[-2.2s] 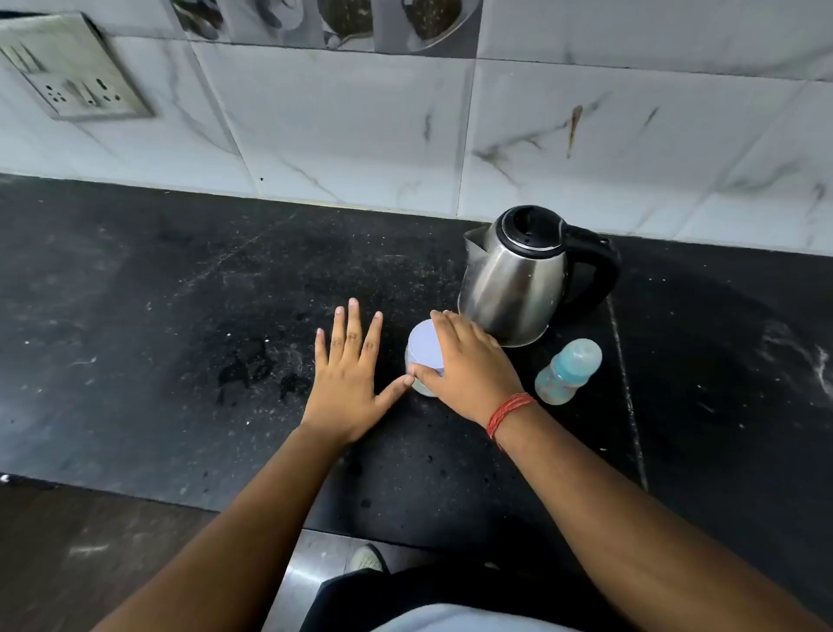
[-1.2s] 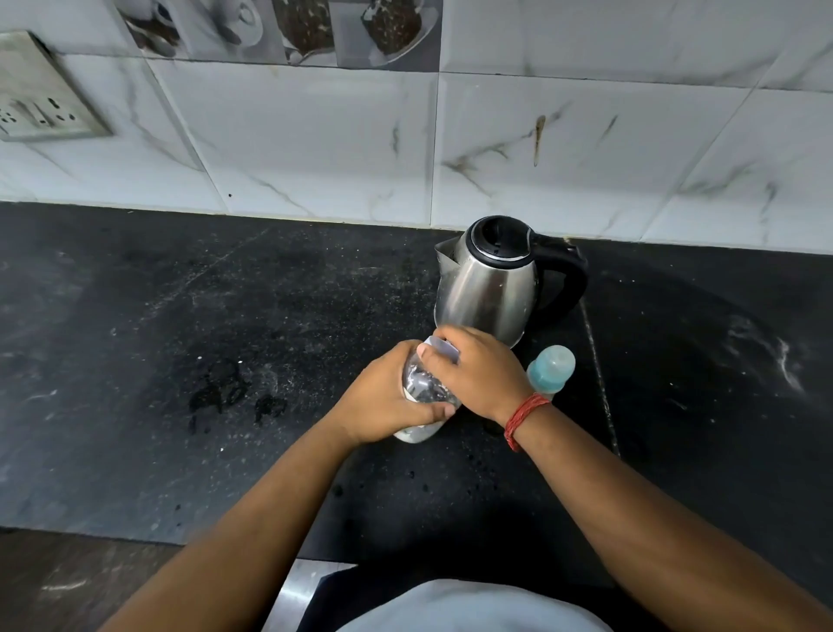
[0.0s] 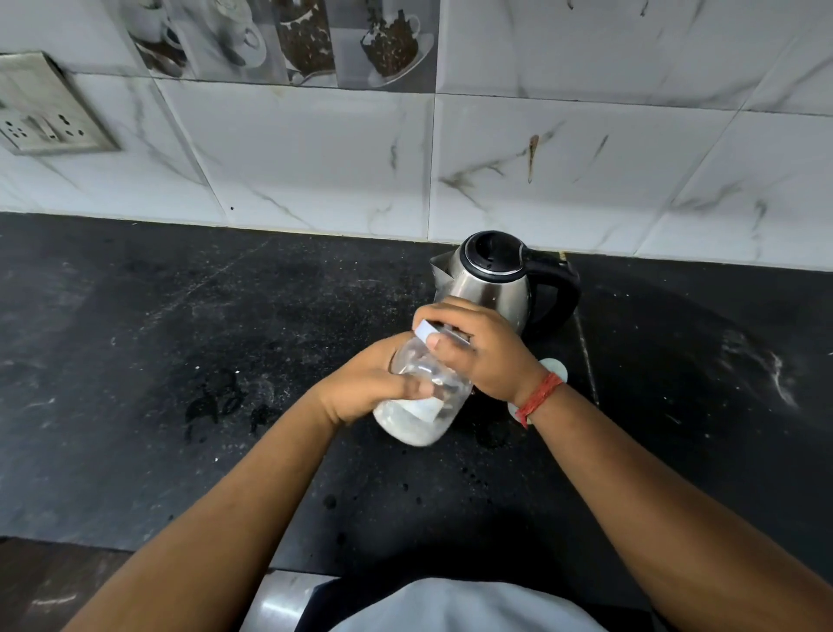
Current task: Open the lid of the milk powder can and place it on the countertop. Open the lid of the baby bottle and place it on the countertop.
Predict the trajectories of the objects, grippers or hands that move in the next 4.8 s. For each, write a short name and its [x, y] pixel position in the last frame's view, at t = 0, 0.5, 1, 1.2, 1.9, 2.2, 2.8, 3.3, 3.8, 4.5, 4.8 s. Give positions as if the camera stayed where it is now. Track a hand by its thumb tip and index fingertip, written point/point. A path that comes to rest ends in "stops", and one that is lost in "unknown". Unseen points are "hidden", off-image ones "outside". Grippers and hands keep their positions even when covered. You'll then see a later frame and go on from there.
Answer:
clear milk powder jar: [424, 395] [418, 379] [418, 376] [420, 371] [418, 367] [408, 369] [369, 372] [366, 378] [376, 376] stops
lavender jar lid: [440, 337] [429, 328] [433, 334] [437, 329] [437, 324] [452, 298] [432, 390] [432, 392] [434, 393] hidden hidden
clear baby bottle with blue print: [519, 410] [519, 410] [519, 410] [519, 410] [519, 410] [519, 410] [519, 410] [519, 410] [521, 407] [522, 403] [505, 391]
blue bottle ring with nipple: [536, 390] [536, 390] [536, 390] [536, 390] [536, 390] [536, 390] [536, 390] [536, 390] [536, 388] [536, 386] [521, 377]
left hand: [445, 396]/[442, 359] [435, 390]/[422, 334] [436, 392]/[422, 328] [434, 390]/[423, 326] [435, 387]/[423, 314] [421, 398]/[410, 327] [385, 399]/[361, 350] [377, 403]/[350, 352] [414, 364]/[390, 308] [509, 407]/[494, 352] [510, 411]/[493, 362]
right hand: [428, 326]/[416, 322] [418, 337]/[421, 319] [438, 356]/[425, 306] [422, 345]/[430, 304] [418, 343]/[426, 291] [443, 309]/[445, 272] [418, 409]/[449, 388] [424, 417]/[445, 380] [469, 366]/[486, 346] [531, 380]/[542, 359] [517, 365]/[518, 357]

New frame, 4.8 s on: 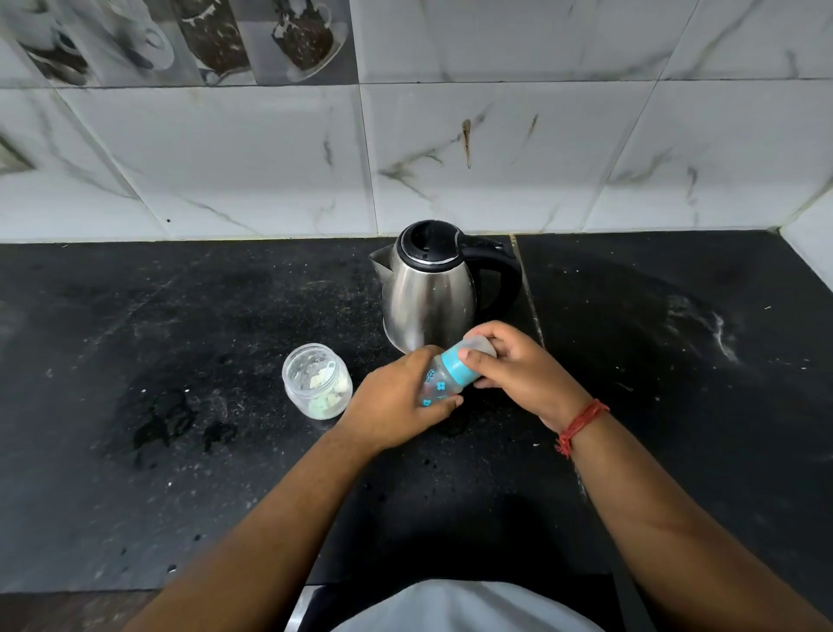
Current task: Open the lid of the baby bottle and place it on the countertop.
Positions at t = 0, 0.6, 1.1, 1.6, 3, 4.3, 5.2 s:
clear baby bottle with blue print: [436, 382] [434, 378] [422, 374] [428, 376] [451, 383] [456, 371] [433, 372]
clear dome bottle cap: [478, 351] [479, 347] [546, 362] [561, 376] [573, 381] stops
blue bottle ring with nipple: [459, 365] [458, 364] [440, 351] [444, 354] [470, 330] [472, 309] [446, 320]
left hand: [459, 398]/[441, 352] [461, 399]/[449, 362] [448, 387]/[438, 347] [453, 388]/[442, 341] [471, 400]/[473, 386] [476, 387]/[477, 379] [459, 386]/[458, 361]
right hand: [461, 353]/[462, 345] [455, 346]/[456, 346] [535, 369]/[545, 344] [544, 370]/[557, 343] [440, 338]/[431, 331] [435, 324]/[430, 324] [446, 331]/[442, 293]

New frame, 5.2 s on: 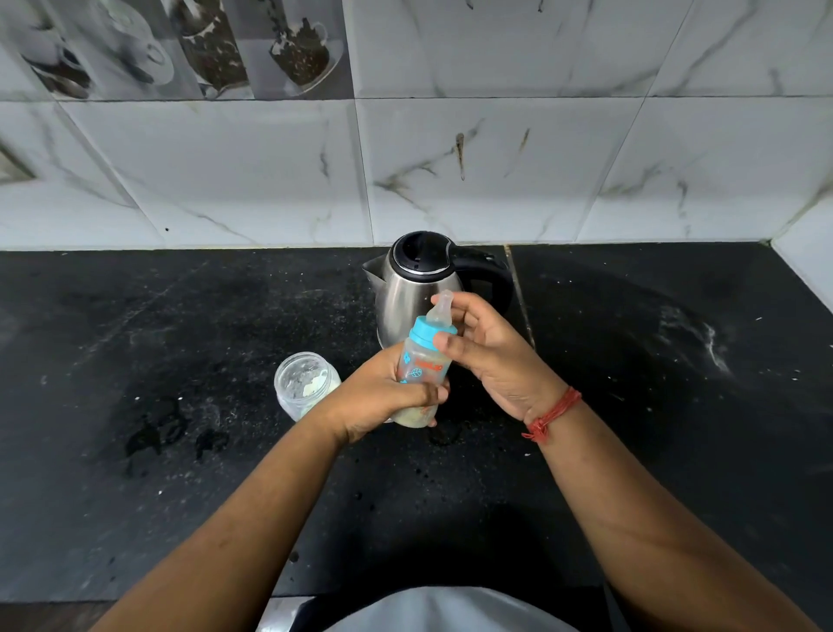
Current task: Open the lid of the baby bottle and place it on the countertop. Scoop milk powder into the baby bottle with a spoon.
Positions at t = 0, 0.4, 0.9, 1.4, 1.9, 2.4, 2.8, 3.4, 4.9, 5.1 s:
clear milk powder jar: [307, 386] [307, 386] [307, 386] [307, 386] [307, 386] [307, 386] [307, 386] [307, 386] [338, 389] [343, 394]
clear baby bottle with blue print: [420, 382] [419, 380] [419, 382] [422, 380] [436, 366] [452, 381] [455, 389] [433, 389] stops
blue bottle ring with nipple: [435, 330] [432, 329] [432, 332] [448, 315] [492, 364] [493, 394] [492, 395] hidden [482, 394] [482, 394]
left hand: [447, 395]/[446, 371] [447, 396]/[443, 368] [445, 398]/[441, 372] [448, 402]/[445, 371] [454, 383]/[430, 344] [455, 398]/[445, 370] [458, 413]/[448, 376] [419, 388]/[403, 346] [360, 413]/[346, 353] [366, 412]/[363, 357]
right hand: [435, 341]/[432, 303] [433, 336]/[431, 300] [428, 346]/[433, 303] [443, 333]/[446, 298] [482, 382]/[487, 348] [492, 407]/[491, 370] [491, 412]/[489, 369] [459, 377]/[458, 333] [359, 393]/[348, 371] [357, 388]/[366, 388]

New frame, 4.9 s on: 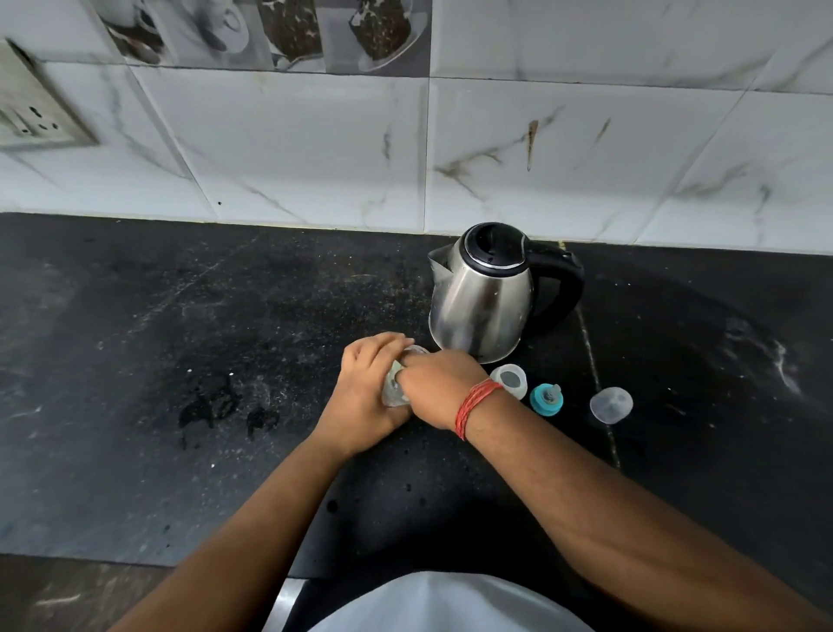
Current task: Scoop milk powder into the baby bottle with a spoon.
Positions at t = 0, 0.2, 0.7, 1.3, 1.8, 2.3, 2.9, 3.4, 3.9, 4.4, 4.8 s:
clear milk powder jar: [397, 379] [404, 385] [411, 383] [423, 374] [428, 370] [426, 371] [417, 363] [411, 361] [411, 361] [399, 357] [364, 368]
small mint green scoop: hidden hidden hidden [429, 386] [430, 367] [430, 348] [423, 372] [433, 350] [429, 354] [431, 342] [441, 344]
left hand: [416, 405]/[406, 343] [424, 405]/[425, 350] [435, 407]/[414, 342] [450, 405]/[426, 338] [456, 399]/[431, 329] [453, 396]/[431, 331] [437, 393]/[407, 328] [435, 388]/[399, 324] [432, 385]/[397, 323] [426, 379]/[388, 320] [389, 390]/[349, 343]
right hand: [417, 385]/[405, 362] [417, 380]/[423, 380] [438, 400]/[424, 376] [449, 402]/[445, 380] [462, 391]/[454, 370] [452, 366]/[445, 353] [445, 359]/[447, 370] [464, 348]/[470, 359] [459, 353]/[468, 365] [466, 349]/[462, 357] [475, 352]/[472, 361]

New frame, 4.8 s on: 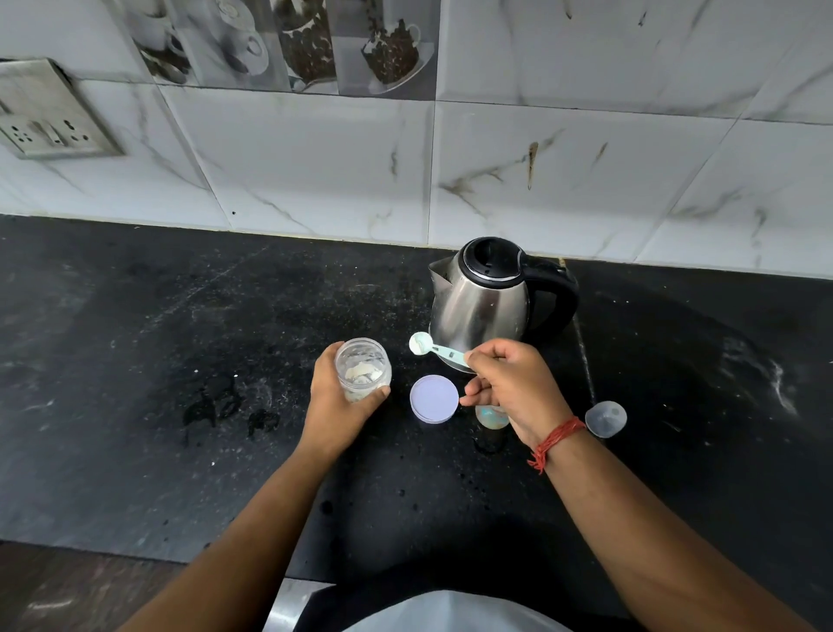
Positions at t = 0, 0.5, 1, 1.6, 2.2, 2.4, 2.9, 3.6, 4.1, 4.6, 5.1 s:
clear baby bottle with blue print: [491, 413] [491, 413] [491, 413] [502, 400] [489, 375] [484, 374] [492, 376] [500, 398] stops
small mint green scoop: [437, 349] [455, 347] [513, 357] [530, 376] [513, 368] [505, 367] [513, 366] [546, 361] [473, 331] [358, 359] [358, 369]
left hand: [387, 393]/[350, 346] [372, 373]/[323, 329] [478, 392]/[459, 342] [510, 414]/[502, 378] [502, 393]/[489, 355] [501, 389]/[485, 353] [508, 393]/[492, 356] [507, 416]/[497, 376] [447, 384]/[429, 340] [356, 400]/[317, 340] [355, 392]/[325, 334]
right hand: [469, 358]/[466, 366] [485, 358]/[482, 367] [545, 370]/[539, 377] [567, 388]/[561, 393] [545, 384]/[551, 391] [537, 382]/[547, 390] [548, 384]/[557, 395] [582, 383]/[581, 386] [508, 351]/[505, 356] [374, 350]/[376, 356] [366, 344]/[356, 339]

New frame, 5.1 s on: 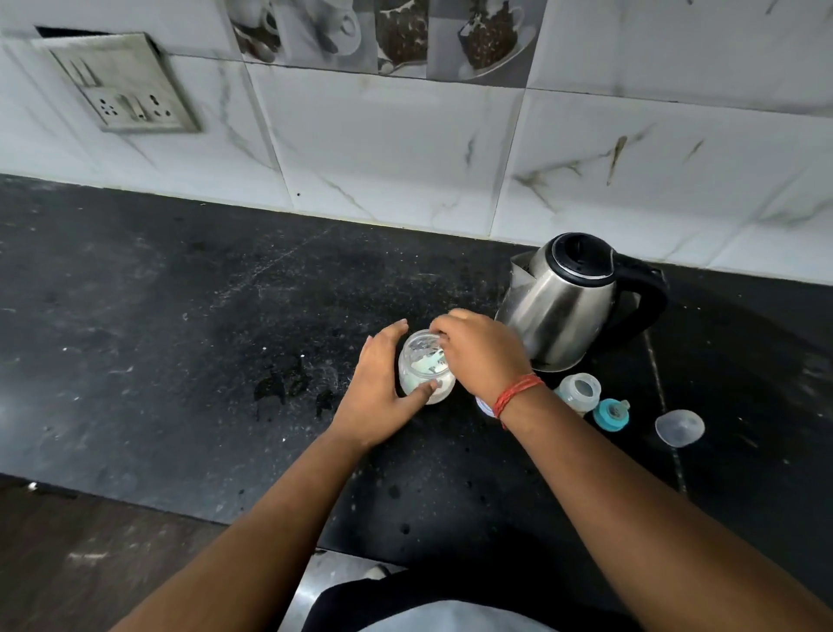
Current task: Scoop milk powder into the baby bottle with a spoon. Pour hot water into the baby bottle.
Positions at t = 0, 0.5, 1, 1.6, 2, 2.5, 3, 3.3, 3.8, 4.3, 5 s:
clear baby bottle with blue print: [577, 394] [577, 394] [577, 394] [575, 395] [544, 357] [522, 306] [519, 314] [514, 335] [509, 347] [508, 345] [506, 334]
steel electric kettle with black handle: [558, 302] [558, 302] [558, 302] [560, 301] [582, 286] [654, 284] [672, 333] [681, 354] [685, 358] [681, 346] [668, 321]
left hand: [434, 384]/[404, 324] [518, 370]/[502, 315] [584, 403]/[569, 358] [586, 415]/[586, 373] [556, 370]/[553, 332] [547, 313]/[532, 272] [545, 330]/[532, 284] [537, 353]/[523, 303] [533, 366]/[521, 315] [532, 365]/[521, 315] [530, 352]/[523, 306]
right hand: [446, 337]/[435, 331] [577, 331]/[575, 318] [651, 317]/[674, 295] [616, 315]/[625, 303] [642, 303]/[655, 283] [737, 291]/[755, 265] [776, 312]/[784, 295] [786, 317]/[794, 300] [780, 299]/[799, 298] [783, 273]/[800, 273] [758, 246]/[775, 246]

